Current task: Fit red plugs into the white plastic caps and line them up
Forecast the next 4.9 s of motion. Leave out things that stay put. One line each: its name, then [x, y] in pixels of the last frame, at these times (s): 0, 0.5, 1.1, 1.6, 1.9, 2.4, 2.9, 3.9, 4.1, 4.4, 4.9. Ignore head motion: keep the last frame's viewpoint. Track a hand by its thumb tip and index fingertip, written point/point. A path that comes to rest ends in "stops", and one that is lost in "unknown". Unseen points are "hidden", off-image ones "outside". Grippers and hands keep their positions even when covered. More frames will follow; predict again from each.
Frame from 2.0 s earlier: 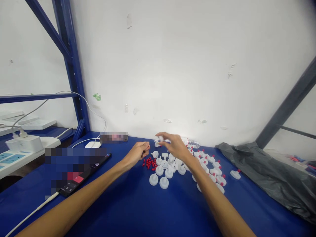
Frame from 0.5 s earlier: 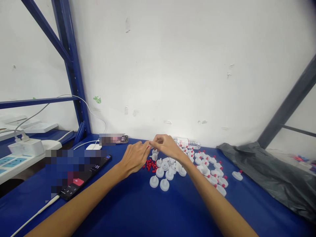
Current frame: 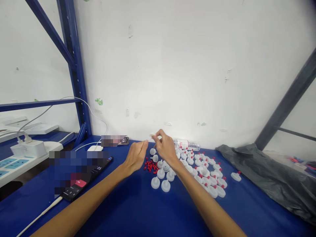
white plastic cap: [156, 138] [163, 151] hidden hidden hidden hidden hidden hidden hidden hidden hidden
white plastic cap: hidden hidden hidden hidden [171, 162] [170, 165] [202, 154] hidden hidden hidden hidden
white plastic cap: hidden hidden hidden hidden hidden hidden hidden [170, 167] [170, 162] [197, 150] hidden
left hand: [147, 142]/[146, 154] [146, 157]/[144, 161] [148, 155]/[145, 161] [151, 150]/[150, 156] [163, 162]/[160, 163] [163, 159]/[159, 170] [149, 159]/[149, 163] [163, 164]/[161, 167] [161, 156]/[157, 167] [151, 154]/[149, 161] [153, 157]/[152, 163]
right hand: [155, 135]/[156, 138] [163, 147]/[165, 150] [190, 146]/[188, 147] [192, 148]/[190, 147] [169, 166]/[167, 154] [169, 165]/[166, 161] [193, 153]/[192, 154] [167, 170]/[164, 160] [172, 163]/[167, 156] [192, 151]/[192, 149] [187, 152]/[184, 153]

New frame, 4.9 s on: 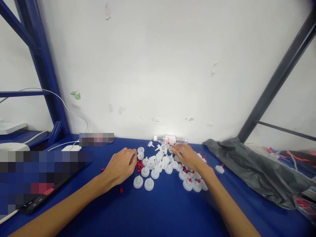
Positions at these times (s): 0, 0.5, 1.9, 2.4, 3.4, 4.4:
white plastic cap: [172, 150] [150, 164] hidden hidden hidden hidden
white plastic cap: hidden hidden hidden hidden [156, 159] [178, 145]
left hand: [135, 155]/[135, 161] [143, 160]/[143, 162] [133, 157]/[133, 162] [135, 160]/[136, 163] [146, 161]/[142, 165] [134, 149]/[129, 157]
right hand: [172, 148]/[170, 149] [148, 168]/[142, 156] [175, 146]/[173, 149] [185, 145]/[185, 146] [155, 161]/[154, 150] [174, 144]/[175, 143]

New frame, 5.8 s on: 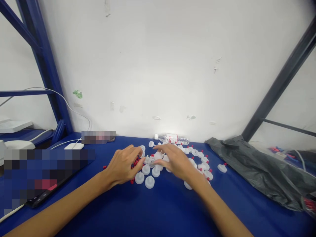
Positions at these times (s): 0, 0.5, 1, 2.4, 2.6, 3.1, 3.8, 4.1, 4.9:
white plastic cap: [159, 156] [165, 148] hidden hidden hidden hidden hidden hidden hidden
white plastic cap: hidden hidden hidden [193, 139] [189, 145] hidden hidden hidden hidden
white plastic cap: hidden hidden hidden hidden hidden hidden [154, 166] [183, 140] hidden
left hand: [143, 158]/[139, 160] [140, 148]/[134, 161] [136, 157]/[135, 161] [134, 143]/[126, 154] [136, 152]/[134, 159] [137, 153]/[137, 158] [148, 165]/[146, 168] [135, 143]/[129, 156] [139, 152]/[139, 156]
right hand: [154, 162]/[155, 148] [163, 151]/[162, 146] [186, 146]/[187, 149] [187, 139]/[186, 135] [187, 141]/[186, 141] [190, 141]/[190, 142] [147, 171]/[141, 151] [179, 142]/[177, 135] [192, 144]/[191, 144]

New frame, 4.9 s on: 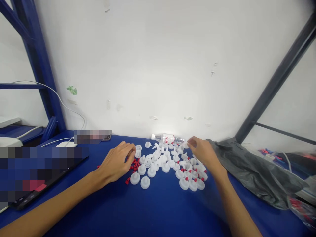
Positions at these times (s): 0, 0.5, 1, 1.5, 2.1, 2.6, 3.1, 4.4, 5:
white plastic cap: hidden [149, 167] [148, 164] [189, 135] [188, 154] [192, 157] stops
white plastic cap: hidden hidden hidden hidden hidden hidden hidden [172, 151] [175, 181]
small red plug: hidden hidden [144, 160] [189, 132] hidden hidden hidden hidden hidden
left hand: [134, 152]/[135, 156] [145, 164]/[145, 168] [144, 161]/[141, 166] [132, 146]/[128, 156] [132, 158]/[136, 157] [132, 160]/[136, 159] [135, 156]/[138, 155] [131, 148]/[126, 157] [135, 160]/[136, 163]
right hand: [188, 145]/[186, 144] [153, 164]/[150, 163] [145, 171]/[145, 160] [189, 137]/[190, 130] [186, 147]/[188, 149] [195, 150]/[198, 155] [186, 142]/[185, 142] [169, 153]/[168, 152] [176, 164]/[178, 165]

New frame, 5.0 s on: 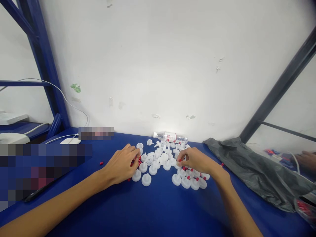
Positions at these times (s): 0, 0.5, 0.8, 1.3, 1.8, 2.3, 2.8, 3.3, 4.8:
white plastic cap: hidden [163, 156] [154, 165] [170, 149] [169, 169] stops
white plastic cap: hidden hidden hidden hidden hidden hidden [168, 148] [151, 164] hidden
left hand: [136, 158]/[138, 161] [147, 163]/[148, 159] [149, 166]/[144, 169] [137, 144]/[130, 158] [139, 159]/[139, 162] [138, 154]/[141, 157] [143, 156]/[144, 152] [147, 157]/[141, 166] [142, 153]/[142, 149]
right hand: [178, 162]/[179, 164] [160, 160]/[160, 152] [148, 173]/[149, 158] [166, 151]/[164, 147] [169, 152]/[168, 152] [178, 145]/[176, 144] [166, 151]/[163, 145] [148, 169]/[145, 160] [152, 152]/[147, 142]

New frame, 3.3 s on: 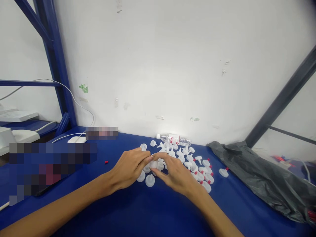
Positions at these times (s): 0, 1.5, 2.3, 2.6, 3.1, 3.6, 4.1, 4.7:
white plastic cap: hidden [155, 149] [178, 142] hidden hidden hidden hidden hidden
white plastic cap: hidden hidden hidden hidden [173, 141] [150, 158] [180, 142] hidden
left hand: [152, 157]/[145, 167] [147, 153]/[146, 150] [141, 146]/[135, 155] [142, 156]/[145, 159] [142, 150]/[145, 151] [147, 152]/[142, 163] [139, 145]/[134, 155] [142, 150]/[143, 156]
right hand: [153, 170]/[151, 161] [157, 154]/[152, 143] [175, 142]/[174, 140] [173, 143]/[170, 145] [170, 142]/[170, 139] [150, 160]/[150, 160] [179, 141]/[177, 141] [196, 141]/[195, 142]

